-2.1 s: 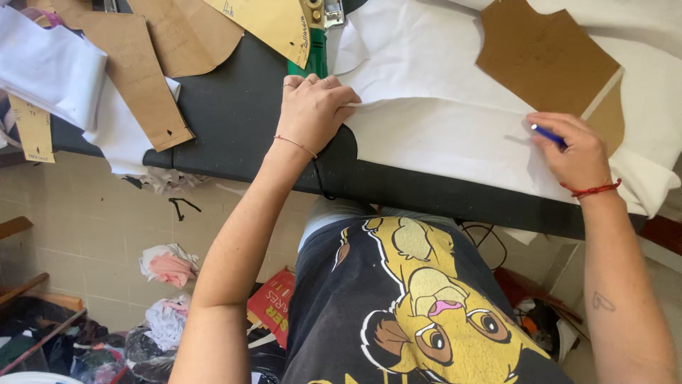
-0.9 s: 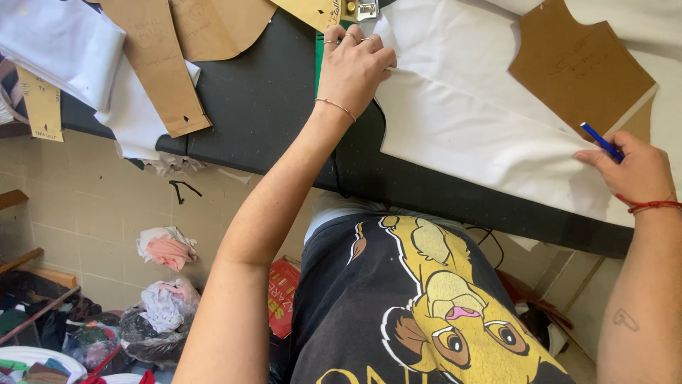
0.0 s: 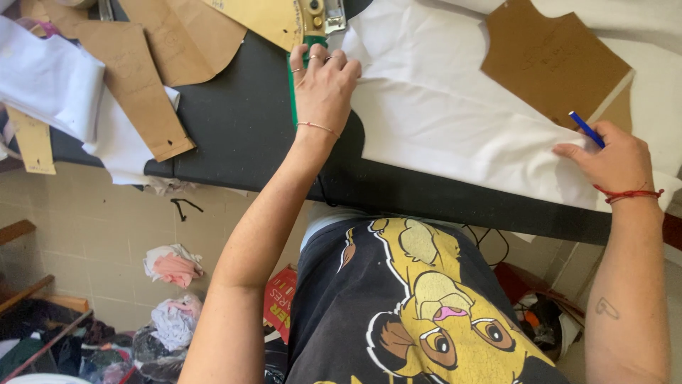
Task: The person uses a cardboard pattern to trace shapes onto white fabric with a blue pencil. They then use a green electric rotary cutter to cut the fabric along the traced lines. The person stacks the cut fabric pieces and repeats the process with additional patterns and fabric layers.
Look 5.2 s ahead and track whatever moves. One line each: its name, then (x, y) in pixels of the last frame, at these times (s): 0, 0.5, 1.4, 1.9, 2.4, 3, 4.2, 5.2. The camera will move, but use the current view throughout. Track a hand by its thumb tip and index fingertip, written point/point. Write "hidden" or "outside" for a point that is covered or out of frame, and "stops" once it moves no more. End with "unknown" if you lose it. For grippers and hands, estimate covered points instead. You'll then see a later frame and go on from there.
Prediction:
brown cardboard pattern with tape stripe: (556, 67) (556, 67) (556, 67) (552, 84) (509, 110) (450, 146) (460, 144) (472, 143)
blue pencil: (586, 129) (622, 137) (654, 91) (672, 65) (607, 91) (526, 123) (548, 116) (573, 177)
large white fabric sheet: (474, 105) (492, 114) (477, 111) (485, 108) (467, 116) (510, 85) stops
left hand: (343, 74)/(346, 80) (336, 78)/(348, 77) (510, 191)/(535, 153) (414, 136)/(402, 91) (519, 227)/(552, 191) (422, 185)/(445, 185) (425, 172)/(445, 167) (433, 174)/(449, 169)
right hand: (557, 147)/(585, 143) (590, 155)/(620, 160) unknown

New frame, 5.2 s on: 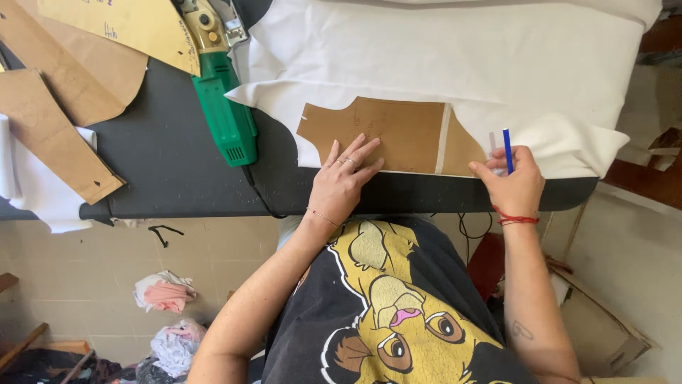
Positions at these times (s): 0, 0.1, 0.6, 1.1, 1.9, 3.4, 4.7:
brown cardboard pattern with tape stripe: (396, 135) (394, 135) (389, 134) (390, 136) (388, 126) (408, 119) (503, 9)
blue pencil: (507, 150) (504, 153) (496, 156) (505, 153) (415, 123) (318, 100) (564, 102)
large white fabric sheet: (448, 69) (448, 69) (448, 69) (448, 69) (448, 69) (448, 69) (437, 87)
left hand: (367, 171)/(382, 163) (367, 171)/(382, 164) (375, 167)/(381, 162) (377, 165)/(382, 162) (369, 178)/(388, 157) (382, 210)/(381, 159) (296, 100)/(284, 65)
right hand: (473, 165)/(492, 157) (472, 166)/(488, 161) (473, 165)/(483, 161) (474, 165)/(487, 162) (397, 117)/(382, 111) (292, 101)/(291, 98) (541, 82)/(551, 90)

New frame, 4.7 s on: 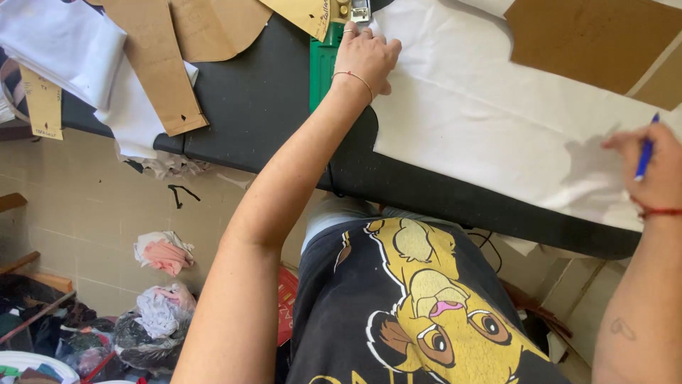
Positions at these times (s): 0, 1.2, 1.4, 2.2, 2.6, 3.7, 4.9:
blue pencil: (647, 149) (570, 204) (565, 204) (566, 211) (585, 211) (290, 132) (255, 61)
green electric rotary cutter: (326, 53) (326, 53) (326, 53) (326, 53) (326, 53) (326, 53) (477, 225)
left hand: (385, 89)/(387, 54) (396, 138)/(381, 135) (395, 139)/(382, 137) (379, 146)/(378, 147) (402, 148)/(403, 141) (277, 134)/(301, 103) (348, 99)/(372, 94)
right hand: (628, 126)/(635, 136) (538, 209)/(553, 200) (544, 203)/(549, 201) (573, 209)/(553, 208) (571, 194)/(566, 200) (290, 130)/(308, 135) (471, 253)/(462, 219)

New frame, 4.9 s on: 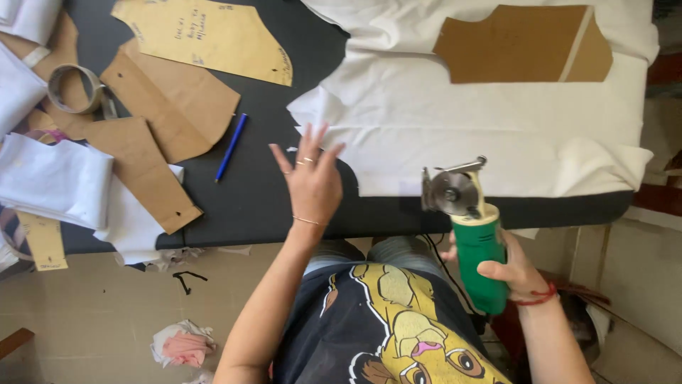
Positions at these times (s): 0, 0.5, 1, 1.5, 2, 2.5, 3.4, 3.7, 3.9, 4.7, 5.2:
green electric rotary cutter: (473, 235) (557, 251) (561, 238) (571, 213) (553, 180) (559, 154) (501, 124) (469, 118) (465, 108) (451, 103) (438, 126)
left hand: (324, 159)/(343, 149) (507, 203)/(521, 188) (507, 202)/(525, 191) (510, 206)/(522, 194) (505, 203)/(517, 194) (426, 185)/(433, 179) (413, 187)/(418, 187) (406, 184)/(411, 183) (347, 154)/(350, 149) (329, 152)/(333, 144) (328, 151)/(331, 143)
right hand: (476, 265)/(458, 234) (545, 263)/(565, 246) (544, 251)/(569, 230) (567, 231)/(574, 203) (549, 202)/(555, 169) (564, 180)/(564, 149) (515, 154)/(505, 120) (484, 146)/(470, 115) (483, 139)/(459, 104) (474, 120)/(444, 103) (450, 155)/(435, 123)

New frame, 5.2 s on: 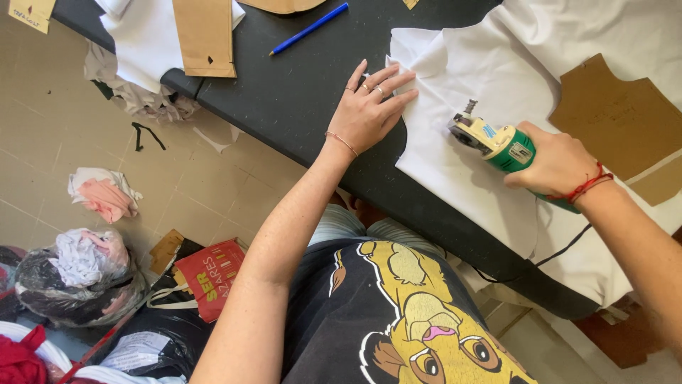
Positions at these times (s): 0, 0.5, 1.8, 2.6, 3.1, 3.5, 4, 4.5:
green electric rotary cutter: (507, 149) (494, 142) (552, 189) (580, 311) (420, 251) (410, 227) (429, 212) (444, 187)
left hand: (405, 100)/(415, 94) (416, 113)/(412, 120) (426, 168)/(433, 111) (476, 267)/(504, 256) (406, 169)/(401, 170) (403, 154)/(392, 160) stops
right hand: (508, 182)/(512, 144) (490, 175)/(501, 139) (539, 223)/(554, 181) (540, 316)/(570, 301) (392, 258)/(427, 252) (383, 221)/(419, 230) (401, 216)/(438, 211) (426, 204)/(453, 183)

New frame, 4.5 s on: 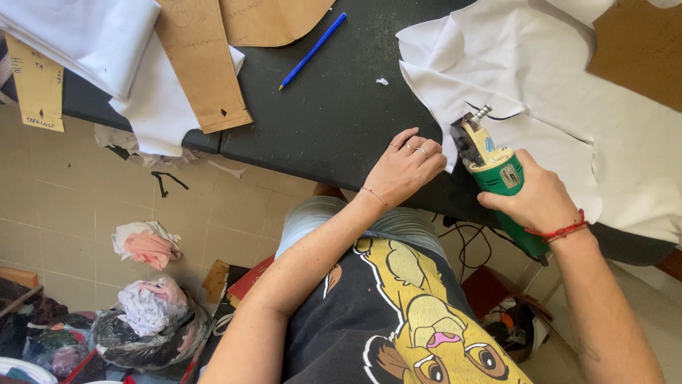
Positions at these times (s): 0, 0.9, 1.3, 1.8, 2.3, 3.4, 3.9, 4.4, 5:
green electric rotary cutter: (497, 177) (451, 182) (460, 163) (492, 217) (630, 261) (592, 189) stops
cut white fabric piece: hidden hidden hidden (556, 163) (550, 170) (473, 160) (488, 88) (426, 204) (430, 206)
left hand: (442, 153)/(435, 161) (419, 114)/(439, 109) (423, 117)/(440, 109) (427, 103)/(455, 78) (472, 137)/(460, 129) (395, 198)/(393, 195) (371, 70)/(370, 62) (347, 213)/(349, 206) (348, 195)/(348, 191)
right hand: (480, 199)/(502, 168) (430, 165)/(459, 182) (445, 144)/(472, 164) (470, 227)/(496, 204) (604, 264)/(639, 254) (520, 181)/(571, 146) (570, 64)/(587, 57) (486, 225)/(486, 205) (497, 218)/(485, 222)

